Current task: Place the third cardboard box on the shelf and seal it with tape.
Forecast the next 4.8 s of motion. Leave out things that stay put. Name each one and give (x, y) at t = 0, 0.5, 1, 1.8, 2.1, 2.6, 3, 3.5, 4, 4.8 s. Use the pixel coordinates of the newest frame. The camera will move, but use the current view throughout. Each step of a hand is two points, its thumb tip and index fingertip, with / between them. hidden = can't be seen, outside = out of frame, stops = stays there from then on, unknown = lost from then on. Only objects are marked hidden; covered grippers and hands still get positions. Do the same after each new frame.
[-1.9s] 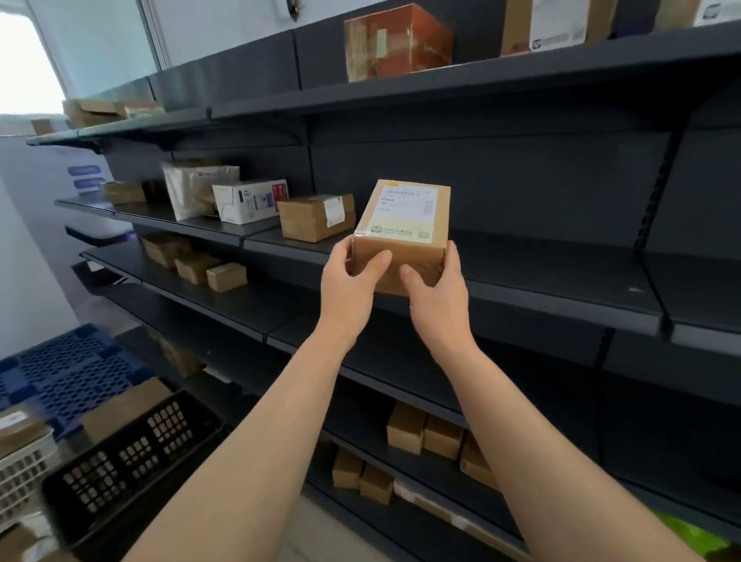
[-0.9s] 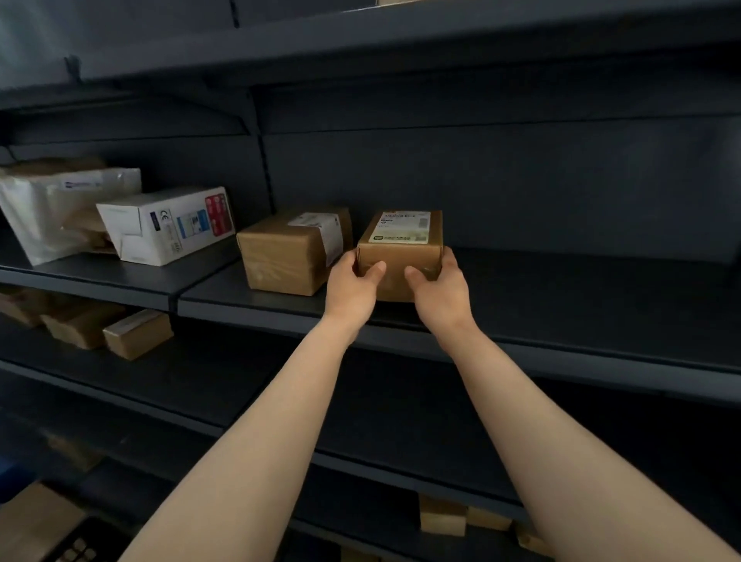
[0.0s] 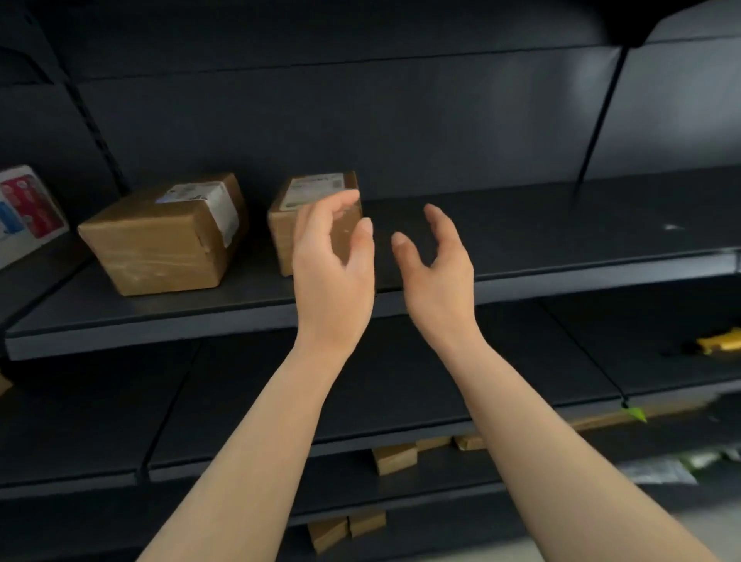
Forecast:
small cardboard box with white label: hidden outside outside outside outside outside outside outside outside (670, 359)
left hand: (362, 220)/(357, 190) outside outside outside outside outside outside outside outside/(740, 374) (694, 364)/(655, 358)
right hand: (401, 232)/(432, 198) outside outside outside outside outside outside outside outside (717, 357)/(689, 332)

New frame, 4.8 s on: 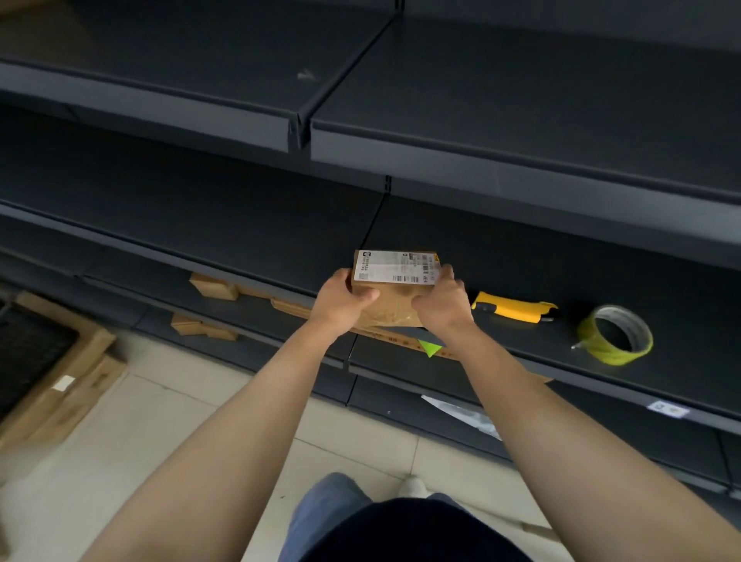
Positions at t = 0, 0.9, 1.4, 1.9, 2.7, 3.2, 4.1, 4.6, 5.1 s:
small cardboard box with white label: (394, 286) (384, 272) (397, 282) (397, 296) (385, 287) (387, 288) (398, 277) (401, 278) (406, 277)
left hand: (377, 291)/(362, 274) (364, 274)/(347, 254) (381, 267)/(368, 246) (383, 268)/(388, 247) (384, 248)/(350, 241) (382, 264)/(340, 243) (392, 274)/(366, 257) (378, 263)/(372, 251) (411, 266)/(380, 256)
right hand: (425, 299)/(439, 269) (367, 275)/(423, 247) (386, 276)/(391, 305) (418, 280)/(444, 276) (392, 292)/(411, 293) (415, 271)/(445, 270) (395, 274)/(431, 281) (416, 277)/(425, 283) (591, 350)/(616, 340)

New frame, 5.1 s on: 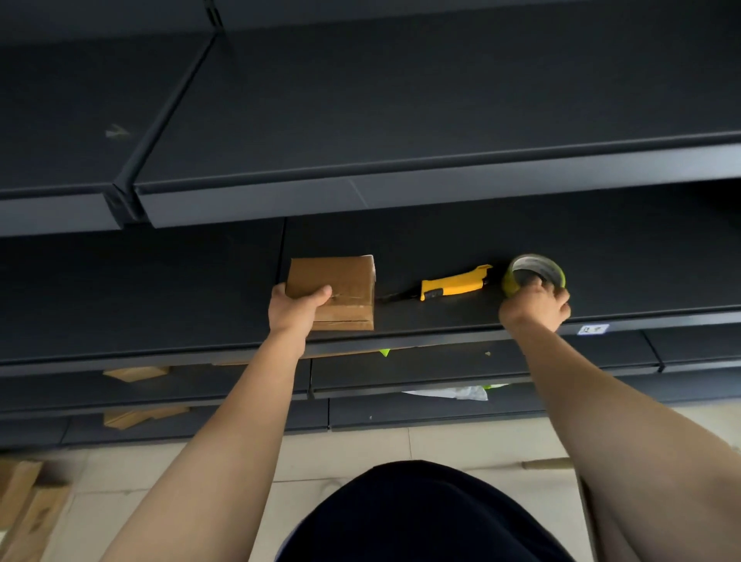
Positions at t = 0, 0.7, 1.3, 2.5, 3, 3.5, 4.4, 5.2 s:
small cardboard box with white label: (332, 292) (342, 296) (332, 296) (332, 296) (332, 296) (332, 296) (332, 296) (310, 284)
yellow-green tape roll: (534, 279) (394, 263) (356, 288) (426, 299) (414, 303) (412, 307) (409, 314) (359, 341)
yellow and black utility knife: (454, 283) (454, 283) (454, 283) (454, 283) (454, 283) (454, 283) (454, 283) (471, 279)
left hand: (329, 284)/(296, 282) (325, 268)/(301, 257) (320, 268)/(326, 272) (273, 302)/(276, 306) (284, 306)/(272, 302) (280, 310)/(291, 303) (286, 329)/(293, 328) (348, 315)/(344, 319)
right hand: (516, 303)/(534, 286) (390, 246)/(388, 250) (319, 262)/(349, 267) (387, 292)/(419, 293) (381, 298)/(406, 299) (378, 302)/(404, 295) (370, 303)/(398, 297) (420, 283)/(425, 269)

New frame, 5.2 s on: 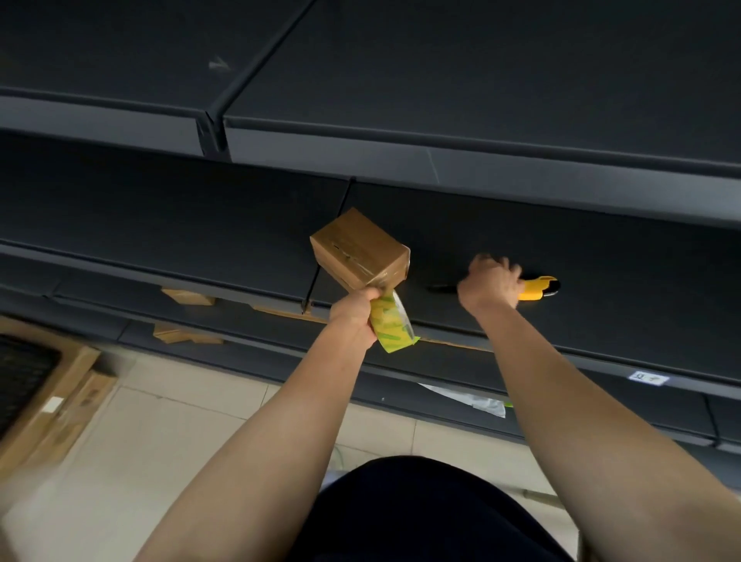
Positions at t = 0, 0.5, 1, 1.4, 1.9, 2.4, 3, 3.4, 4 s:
small cardboard box with white label: (360, 251) (379, 241) (379, 241) (379, 241) (379, 241) (379, 241) (345, 229) (342, 236) (342, 236)
yellow-green tape roll: (391, 321) (377, 319) (377, 317) (373, 316) (359, 314) (355, 315) (349, 325) (379, 317) (400, 280)
yellow and black utility knife: (524, 289) (520, 301) (461, 305) (455, 303) (456, 294) (494, 298) (471, 294) stops
left hand: (387, 293)/(382, 297) (373, 283)/(366, 297) (372, 282)/(364, 293) (373, 282)/(365, 289) (373, 277)/(359, 286) (371, 280)/(362, 285) (356, 293)/(351, 296) (376, 289)/(375, 286) (385, 269)/(380, 271)
right hand: (468, 280)/(478, 267) (489, 301)/(494, 279) (435, 298)/(434, 290) (428, 294)/(426, 291) (435, 293)/(428, 287) (464, 299)/(461, 274) (372, 264)/(369, 249) (360, 306)/(368, 321) (385, 283)/(393, 296)

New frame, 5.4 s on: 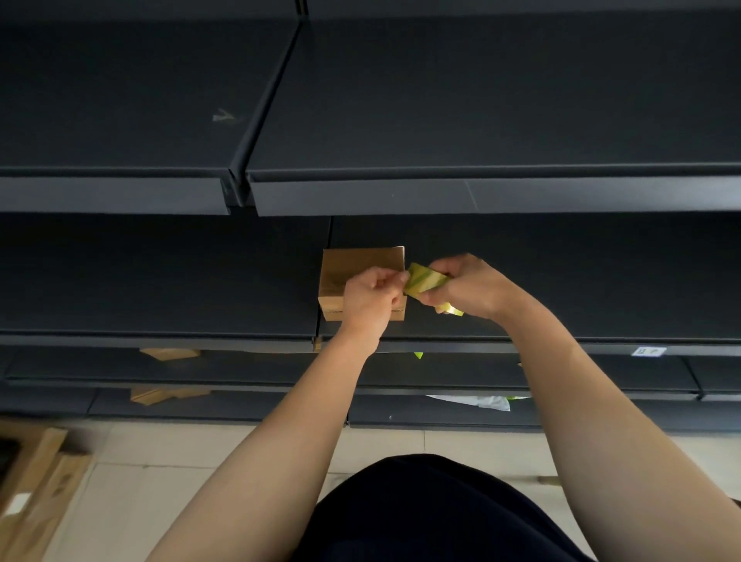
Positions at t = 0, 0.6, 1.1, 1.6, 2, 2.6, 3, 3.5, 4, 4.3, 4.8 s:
small cardboard box with white label: (360, 278) (360, 278) (360, 278) (360, 278) (360, 278) (370, 272) (364, 278) (346, 282) (346, 270) (361, 271) (362, 257)
yellow-green tape roll: (432, 287) (422, 281) (458, 281) (441, 291) (436, 296) (428, 305) (426, 308) (394, 286) (404, 301) (427, 321) (413, 293)
left hand: (404, 274)/(406, 279) (387, 269)/(389, 281) (308, 267)/(308, 281) (314, 289)/(315, 291) (305, 303)/(312, 293) (363, 269)/(321, 263) (406, 296)/(325, 261) (352, 269)/(343, 279) (359, 253)/(353, 249) (379, 277)/(361, 253) (333, 232)/(339, 255)
right hand: (421, 299)/(423, 297) (401, 292)/(426, 288) (421, 265)/(449, 272) (404, 279)/(429, 283) (402, 285)/(415, 289) (392, 291)/(406, 296) (391, 288)/(407, 301) (357, 247)/(386, 283) (371, 262)/(397, 302) (400, 289)/(415, 321) (380, 253)/(407, 288)

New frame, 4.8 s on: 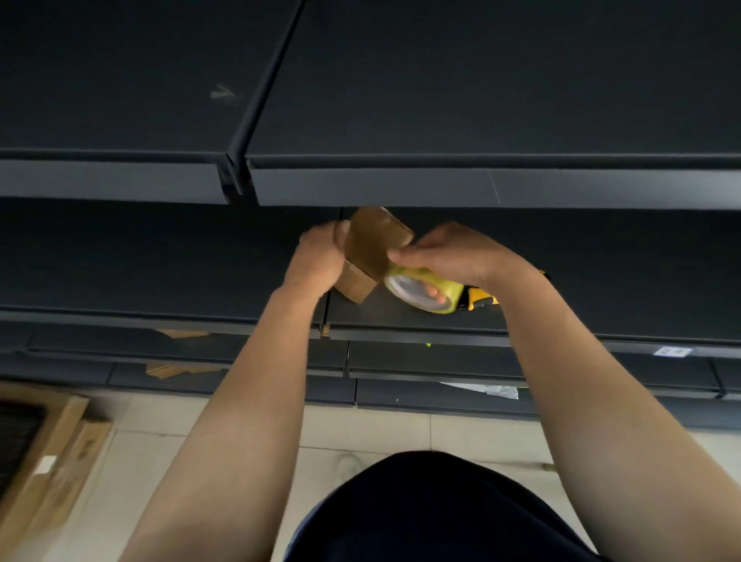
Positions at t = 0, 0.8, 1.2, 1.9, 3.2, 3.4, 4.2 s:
small cardboard box with white label: (370, 251) (370, 257) (369, 253) (349, 274) (354, 274) (353, 270) (337, 268)
yellow-green tape roll: (424, 287) (412, 307) (409, 304) (401, 313) (416, 332) (409, 302) (404, 317)
left hand: (342, 218)/(348, 242) (366, 234)/(334, 230) (380, 258)/(333, 226) (324, 250)/(313, 268) (385, 296)/(320, 254) (358, 263)/(320, 263) (322, 242)/(318, 259)
right hand: (391, 244)/(418, 281) (388, 277)/(408, 300) (376, 266)/(408, 295) (365, 277)/(396, 312) (379, 297)/(415, 326) (376, 269)/(393, 302) (368, 286)/(394, 320)

